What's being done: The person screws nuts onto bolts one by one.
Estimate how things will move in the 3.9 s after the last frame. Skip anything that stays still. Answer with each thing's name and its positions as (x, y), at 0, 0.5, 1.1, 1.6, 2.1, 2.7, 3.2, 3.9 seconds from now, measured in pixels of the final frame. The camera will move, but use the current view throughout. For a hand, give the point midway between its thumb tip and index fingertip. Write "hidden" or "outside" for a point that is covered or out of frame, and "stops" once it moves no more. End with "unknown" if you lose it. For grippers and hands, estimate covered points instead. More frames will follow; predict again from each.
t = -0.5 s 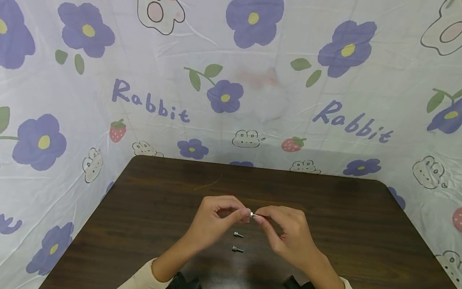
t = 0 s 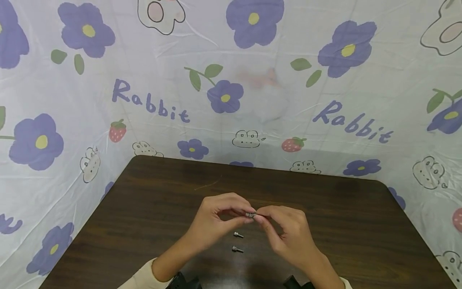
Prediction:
silver bolt with nut: (252, 215) (251, 214) (251, 215) (252, 213) (252, 213) (247, 211) (241, 222) (241, 228)
left hand: (254, 210) (248, 203) (254, 211) (253, 204) (253, 206) (248, 204) (241, 213) (239, 217)
right hand: (257, 211) (257, 211) (257, 212) (258, 211) (257, 211) (251, 208) (244, 218) (246, 223)

